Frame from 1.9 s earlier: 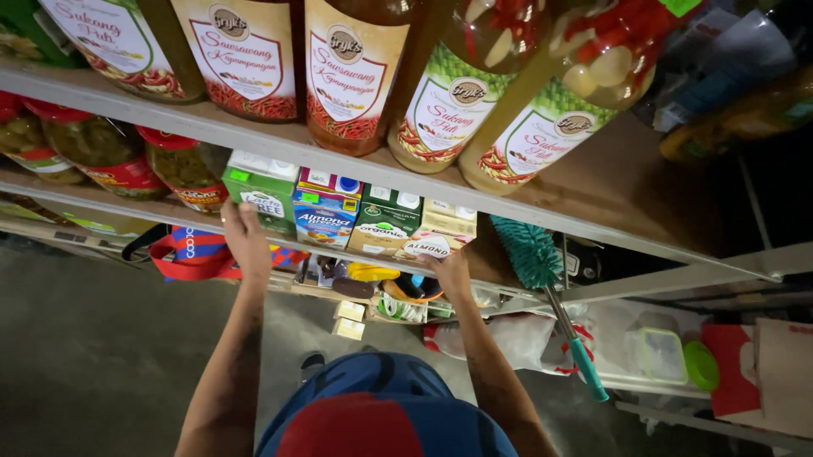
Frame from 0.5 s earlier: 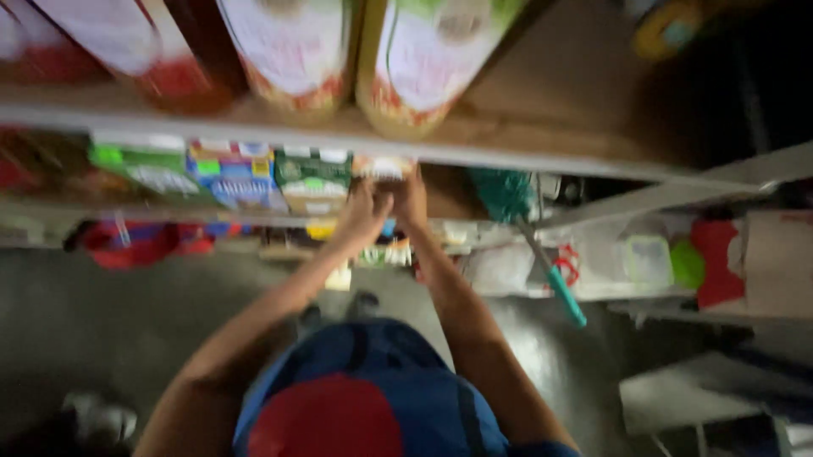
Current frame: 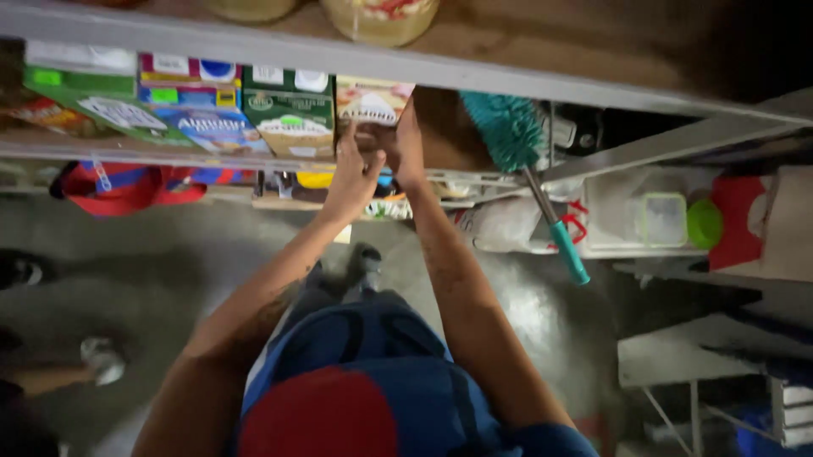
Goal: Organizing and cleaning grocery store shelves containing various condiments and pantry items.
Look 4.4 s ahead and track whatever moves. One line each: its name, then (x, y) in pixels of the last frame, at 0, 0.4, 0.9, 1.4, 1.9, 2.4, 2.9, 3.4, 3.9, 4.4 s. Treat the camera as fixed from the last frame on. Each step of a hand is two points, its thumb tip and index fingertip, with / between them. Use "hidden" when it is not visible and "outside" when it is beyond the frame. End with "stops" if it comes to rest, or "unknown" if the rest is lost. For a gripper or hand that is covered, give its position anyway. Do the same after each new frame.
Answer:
cream almond milk carton: (372, 121) (365, 113) (358, 109) (351, 105) (339, 105) (344, 107) (384, 75) stops
cream almond milk carton: (342, 235) (342, 235) (342, 235) (342, 235) (342, 235) (342, 235) (342, 235) (342, 235) (342, 243) (336, 307)
left hand: (385, 153)/(351, 122) (382, 127)/(355, 117) (374, 116)/(351, 116) (374, 116)/(351, 108) (371, 104)/(357, 104) (370, 104)/(335, 82) (361, 243)/(362, 240) (342, 255)/(346, 250) (355, 243)/(363, 236) (341, 305)/(364, 283)
right hand: (370, 117)/(399, 89) (364, 118)/(388, 84) (362, 114)/(388, 83) (367, 91)/(370, 86) (356, 97)/(356, 82) (376, 81)/(362, 78) (420, 230)/(422, 217) (346, 291)/(359, 282) (330, 304)/(335, 294) (346, 310)/(372, 286)

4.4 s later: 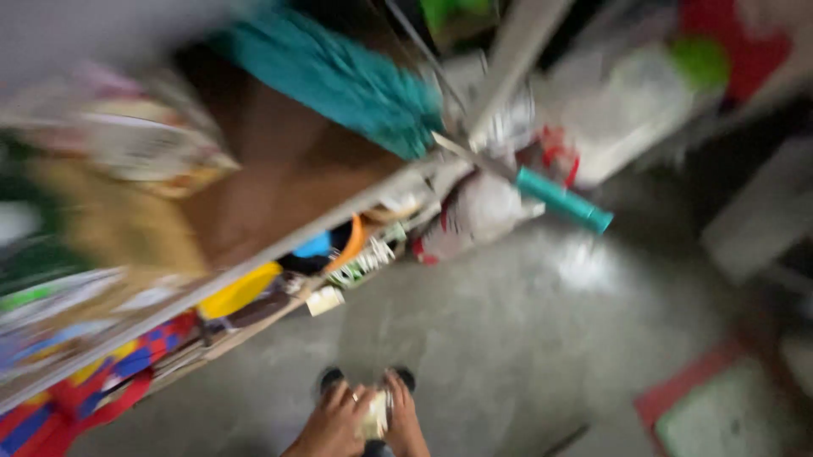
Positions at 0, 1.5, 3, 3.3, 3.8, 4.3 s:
cream almond milk carton: (373, 413) (255, 210) (187, 207) stops
cream almond milk carton: (324, 301) (324, 301) (324, 301) (341, 302) (353, 338) (385, 449)
left hand: (360, 429)/(370, 384) (224, 253)/(172, 229) (349, 372)/(342, 363) (346, 316)/(334, 295) (347, 354)/(342, 325) outside/(365, 436)
right hand: (375, 422)/(386, 375) (207, 211)/(206, 161) (377, 403)/(390, 372) (385, 416)/(393, 391) (386, 429)/(391, 398) outside/(391, 432)

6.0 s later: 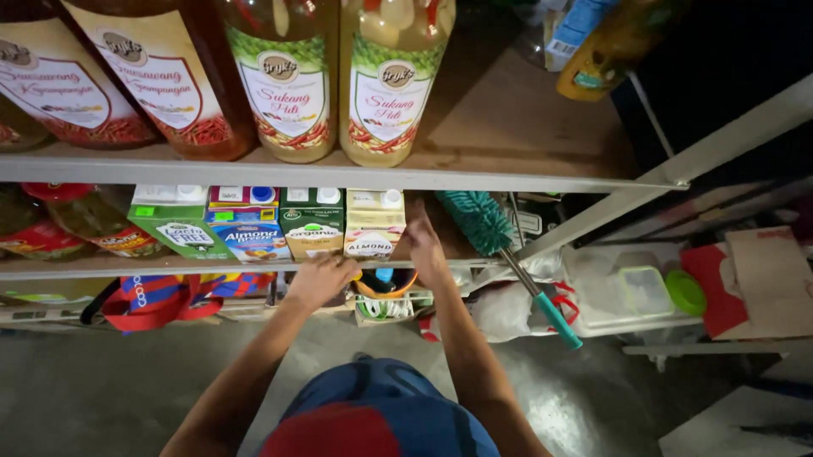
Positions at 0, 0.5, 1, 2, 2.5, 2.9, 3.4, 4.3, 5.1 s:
teal microfiber duster: (500, 250) (500, 250) (500, 250) (490, 257) (461, 277) (461, 349) outside outside (529, 427)
left hand: (353, 269)/(345, 264) (371, 272)/(367, 269) (362, 263)/(364, 260) (354, 263)/(339, 273) (336, 267)/(328, 270) (356, 280)/(355, 275) (352, 275)/(357, 266) (376, 270)/(391, 256) (350, 286)/(348, 268)
right hand: (405, 228)/(394, 211) (395, 200)/(375, 194) (402, 162)/(385, 155) (480, 264)/(488, 252) (469, 262)/(468, 235) (497, 338)/(490, 303) (520, 412)/(525, 369) (747, 320)/(755, 238) (561, 395)/(559, 351)

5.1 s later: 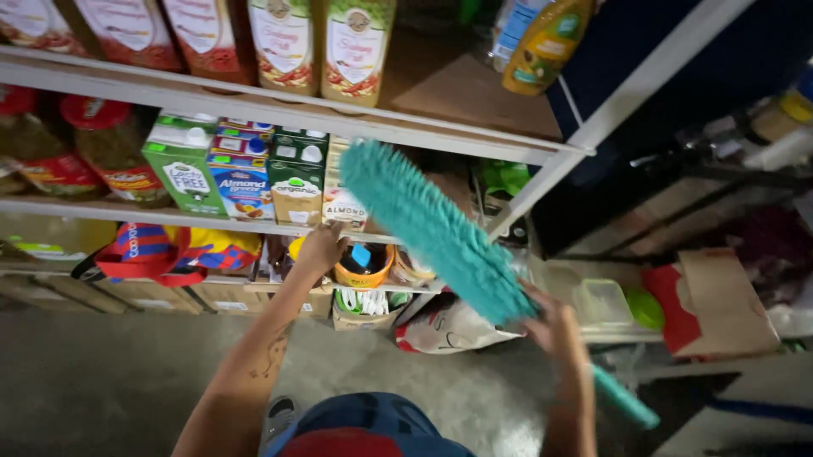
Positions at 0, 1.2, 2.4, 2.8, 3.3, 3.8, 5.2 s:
teal microfiber duster: (489, 279) (167, 239) (364, 279) (435, 265) (442, 212) (502, 258) (130, 232)
left hand: (347, 238)/(346, 224) (110, 226)/(120, 222) (222, 221)/(223, 215) (390, 243)/(398, 229) (389, 240)/(399, 211) (372, 235)/(373, 214) (25, 243)/(25, 240)
right hand: (526, 320)/(524, 282) (315, 283)/(287, 244) (405, 347)/(410, 324) (431, 294)/(447, 265) (414, 220)/(422, 191) (486, 292)/(497, 262) (267, 275)/(249, 245)

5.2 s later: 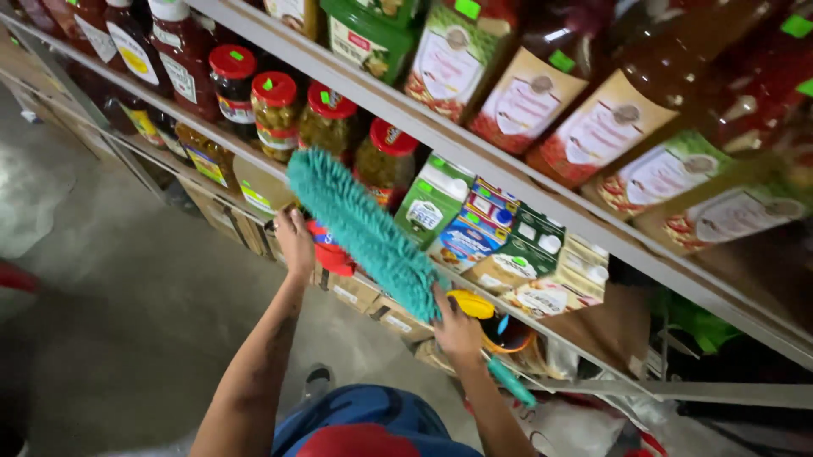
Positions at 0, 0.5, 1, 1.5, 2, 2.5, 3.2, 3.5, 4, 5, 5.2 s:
teal microfiber duster: (404, 273) (401, 274) (435, 372) (583, 411) (626, 323) (632, 317) stops
left hand: (295, 211)/(292, 207) (294, 188)/(293, 176) (398, 312)/(403, 303) (533, 330)/(555, 316) (521, 294)/(531, 277) (503, 286)/(506, 273) (679, 167)/(709, 84) (644, 150)/(661, 54) (496, 37)/outside outside (367, 34)/outside
right hand: (436, 320)/(436, 288) (425, 323)/(437, 288) (456, 432)/(472, 401) (550, 451)/(574, 440) (581, 329)/(608, 308) (523, 291)/(533, 294) (791, 236)/outside (742, 223)/outside (562, 98)/(628, 20) (434, 22)/outside (451, 95)/(459, 58)

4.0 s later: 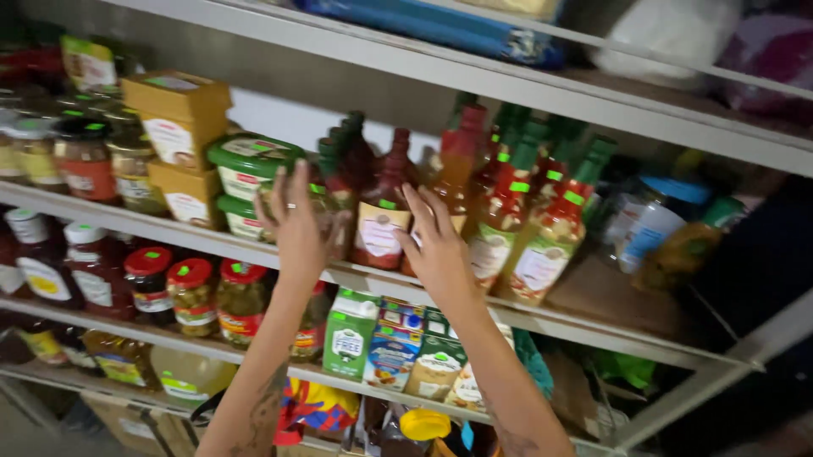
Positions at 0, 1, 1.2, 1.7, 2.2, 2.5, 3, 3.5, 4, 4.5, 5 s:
left hand: (346, 209)/(294, 163) (249, 207)/(197, 172) (259, 225)/(215, 197) (166, 210)/(148, 186) (129, 167)/(112, 136) (108, 164)/(92, 131) (88, 170)/(73, 121) (62, 173)/outside outside (23, 272)/outside (27, 260)/(3, 242)
right hand: (395, 234)/(409, 188) (302, 211)/(303, 180) (326, 250)/(325, 227) (274, 259)/(264, 233) (130, 183)/(141, 153) (121, 180)/(127, 151) (120, 180)/(116, 137) (130, 205)/(119, 156) (92, 307)/(100, 283) (40, 266)/(86, 236) (61, 256)/(109, 241)

